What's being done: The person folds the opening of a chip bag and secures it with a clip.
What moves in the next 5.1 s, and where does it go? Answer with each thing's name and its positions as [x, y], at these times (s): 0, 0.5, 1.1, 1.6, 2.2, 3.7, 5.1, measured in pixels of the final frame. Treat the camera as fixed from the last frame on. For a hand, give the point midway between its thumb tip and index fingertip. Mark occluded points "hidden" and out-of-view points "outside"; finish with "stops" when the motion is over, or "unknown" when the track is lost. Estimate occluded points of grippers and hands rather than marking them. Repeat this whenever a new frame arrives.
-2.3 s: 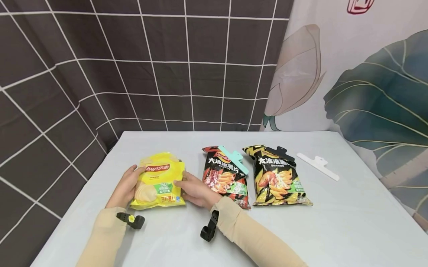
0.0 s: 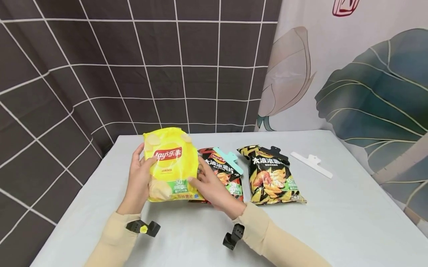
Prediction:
yellow Lay's chip bag: [171, 165] [183, 168] [201, 176] [214, 188] [221, 196] [223, 200] [225, 201]
left hand: [150, 149] [163, 153] [182, 163] [197, 173] [204, 180] [200, 174] [227, 156]
right hand: [196, 166] [207, 170] [224, 183] [237, 195] [244, 203] [247, 204] [250, 179]

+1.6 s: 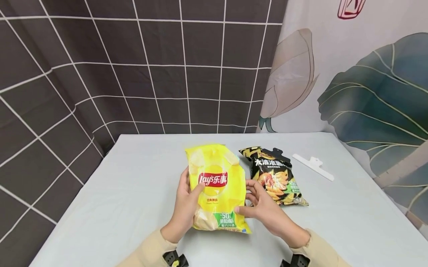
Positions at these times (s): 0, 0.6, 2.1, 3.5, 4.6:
yellow Lay's chip bag: [216, 189] [224, 197] [225, 201] stops
left hand: [200, 174] [207, 181] [202, 175] [229, 157] [234, 166]
right hand: [240, 196] [246, 205] [249, 205] [252, 181] [250, 183]

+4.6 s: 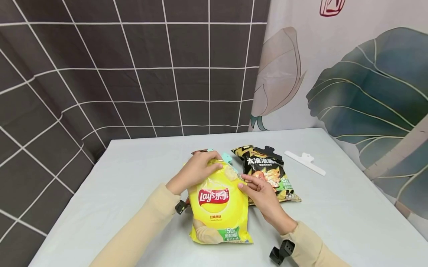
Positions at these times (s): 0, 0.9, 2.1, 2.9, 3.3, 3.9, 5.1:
right hand: [242, 182] [240, 186] [244, 184] [291, 152] [306, 150] [309, 154] [315, 151]

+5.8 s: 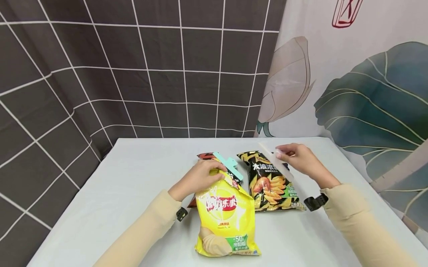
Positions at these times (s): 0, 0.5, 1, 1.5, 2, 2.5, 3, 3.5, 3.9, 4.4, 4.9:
white bag clip: [276, 161] [250, 171] [242, 178] [241, 181] [240, 183] [240, 184] [239, 187] [238, 189] [239, 190] stops
left hand: [228, 175] [227, 174] [224, 170] [225, 169] [227, 170] [227, 171] [225, 171] [227, 175] [227, 175] [221, 174] [207, 174]
right hand: [280, 153] [254, 162] [246, 169] [244, 172] [243, 173] [244, 175] [243, 179] [242, 179] [242, 180] [242, 180] [244, 184]

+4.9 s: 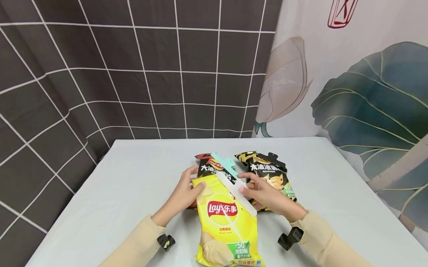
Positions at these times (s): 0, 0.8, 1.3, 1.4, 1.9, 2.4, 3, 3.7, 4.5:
yellow Lay's chip bag: [227, 220] [225, 224] [224, 222] [223, 222] [211, 216] [190, 202] [167, 185] [153, 181] [151, 184]
white bag clip: [237, 192] [237, 196] [234, 193] [234, 193] [224, 187] [205, 172] [183, 160] [171, 161] [170, 167]
left hand: [204, 175] [201, 186] [207, 194] [207, 194] [198, 185] [178, 172] [152, 157] [142, 154] [146, 163]
right hand: [241, 184] [243, 203] [241, 206] [240, 206] [229, 198] [210, 187] [191, 174] [173, 176] [171, 180]

